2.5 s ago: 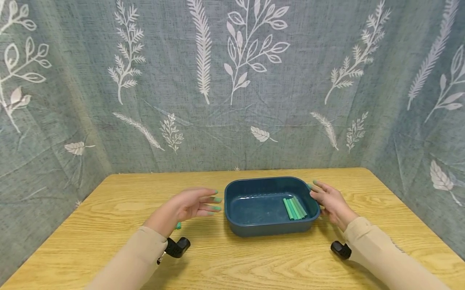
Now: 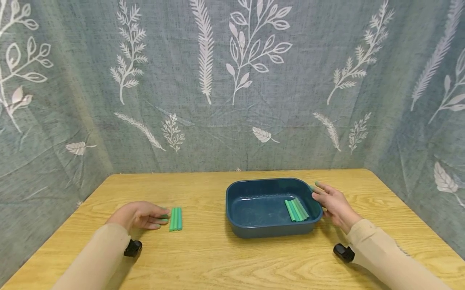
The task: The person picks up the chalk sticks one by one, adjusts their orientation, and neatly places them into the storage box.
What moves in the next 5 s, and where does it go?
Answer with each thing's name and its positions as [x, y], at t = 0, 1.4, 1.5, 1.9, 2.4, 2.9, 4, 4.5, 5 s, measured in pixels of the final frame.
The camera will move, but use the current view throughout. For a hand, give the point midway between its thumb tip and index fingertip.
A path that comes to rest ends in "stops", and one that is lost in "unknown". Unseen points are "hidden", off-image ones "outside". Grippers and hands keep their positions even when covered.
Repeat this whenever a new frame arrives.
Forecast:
green chalk stick: [172, 219] [168, 221] [168, 221] [166, 221] [167, 221] [165, 216] [200, 200] [223, 192] [244, 186]
left hand: [164, 213] [162, 216] [163, 215] [162, 216] [162, 217] [161, 213] [196, 196] [218, 188] [236, 183]

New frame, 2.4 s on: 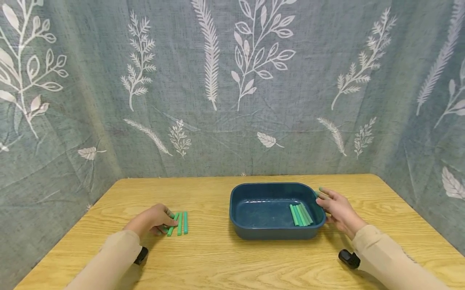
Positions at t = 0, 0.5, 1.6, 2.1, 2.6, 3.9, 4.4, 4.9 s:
green chalk stick: [173, 224] [172, 219] [205, 203] [229, 196] [249, 190] [285, 201] [288, 212] [290, 215]
left hand: [168, 221] [167, 216] [202, 200] [223, 192] [241, 187] [276, 197] [278, 207] [277, 206]

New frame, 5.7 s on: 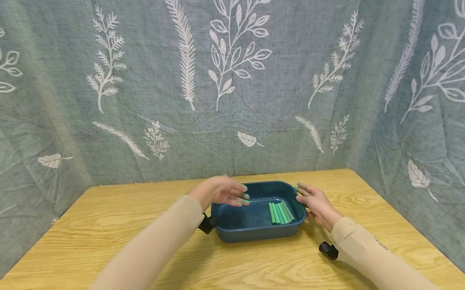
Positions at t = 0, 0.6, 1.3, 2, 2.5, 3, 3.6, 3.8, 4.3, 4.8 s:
left hand: [237, 188] [215, 197] [194, 203] [150, 209] [140, 217] [146, 221] [148, 224] [150, 225] [150, 223] [151, 227]

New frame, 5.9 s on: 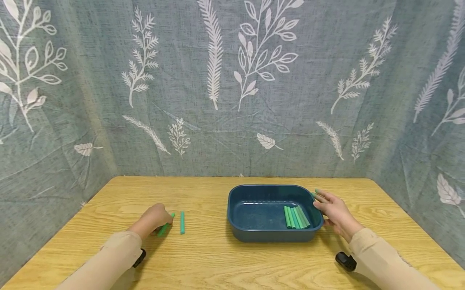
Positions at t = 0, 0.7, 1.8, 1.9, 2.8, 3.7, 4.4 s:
green chalk stick: [167, 224] [180, 214] [222, 197] [225, 196] [265, 190] [278, 201] [284, 217]
left hand: [160, 215] [174, 208] [212, 189] [216, 188] [256, 185] [270, 196] [275, 209]

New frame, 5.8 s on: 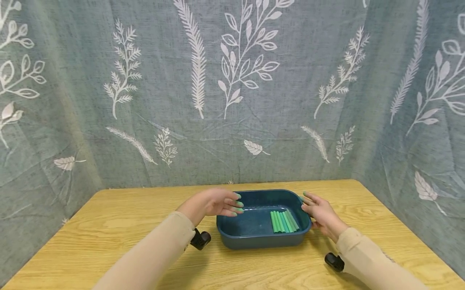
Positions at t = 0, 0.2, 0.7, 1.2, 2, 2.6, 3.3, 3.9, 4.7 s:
teal-green chalk stick: [170, 235] [170, 235] [170, 235] [170, 235] [170, 235] [170, 235] [170, 235] [163, 234] [160, 231]
left hand: [231, 195] [221, 196] [203, 203] [177, 208] [159, 217] [157, 222] [162, 227] [163, 232] [157, 225]

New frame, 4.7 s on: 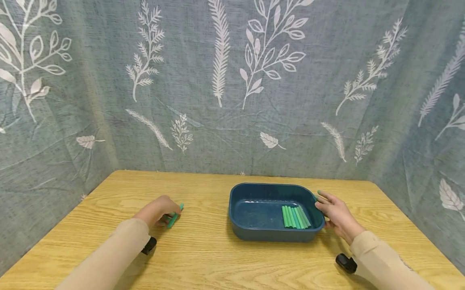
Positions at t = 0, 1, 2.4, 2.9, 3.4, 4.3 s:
teal-green chalk stick: [176, 216] [194, 197] [248, 185] [265, 191] [279, 200] [282, 217]
left hand: [171, 210] [189, 192] [239, 179] [257, 185] [270, 196] [271, 207]

